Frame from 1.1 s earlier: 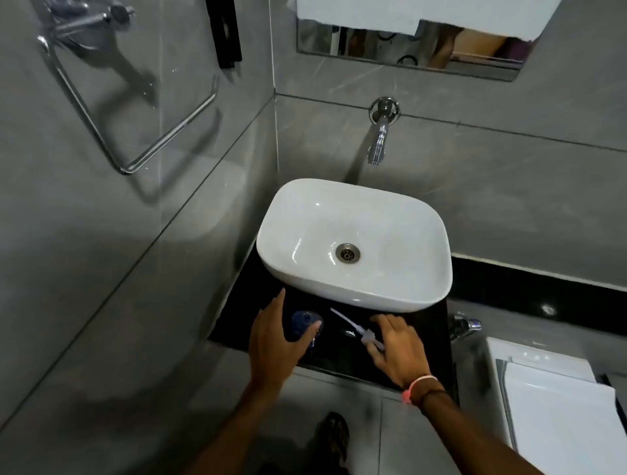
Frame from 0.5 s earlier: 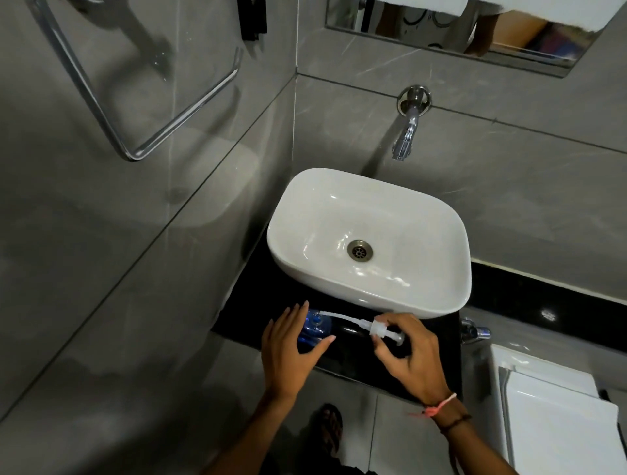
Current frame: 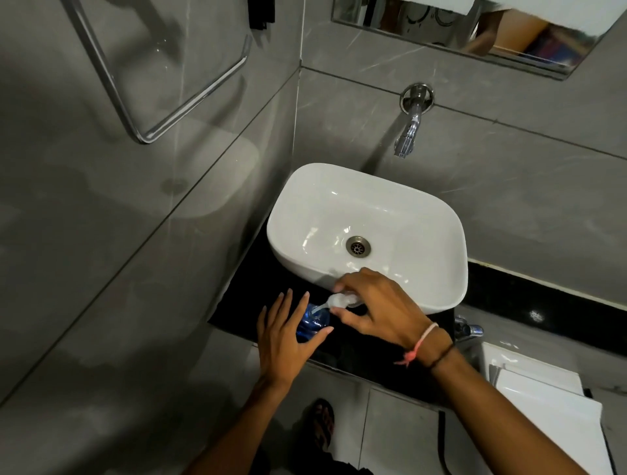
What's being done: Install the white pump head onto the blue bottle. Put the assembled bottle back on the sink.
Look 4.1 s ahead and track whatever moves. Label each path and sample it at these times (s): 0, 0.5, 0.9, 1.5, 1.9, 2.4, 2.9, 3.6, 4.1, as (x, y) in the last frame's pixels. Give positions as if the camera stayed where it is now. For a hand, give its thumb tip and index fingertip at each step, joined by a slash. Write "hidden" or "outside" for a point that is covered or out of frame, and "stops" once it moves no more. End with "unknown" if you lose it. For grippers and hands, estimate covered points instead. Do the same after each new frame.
white pump head: (339, 301) (318, 309) stops
right hand: (332, 310)/(333, 294) (311, 332)/(309, 303) (315, 331)/(320, 314) (311, 323)/(319, 308) (306, 323)/(313, 302) (307, 323)/(309, 303) (310, 321)/(310, 302) (322, 318)/(309, 306) (315, 326)/(310, 303)

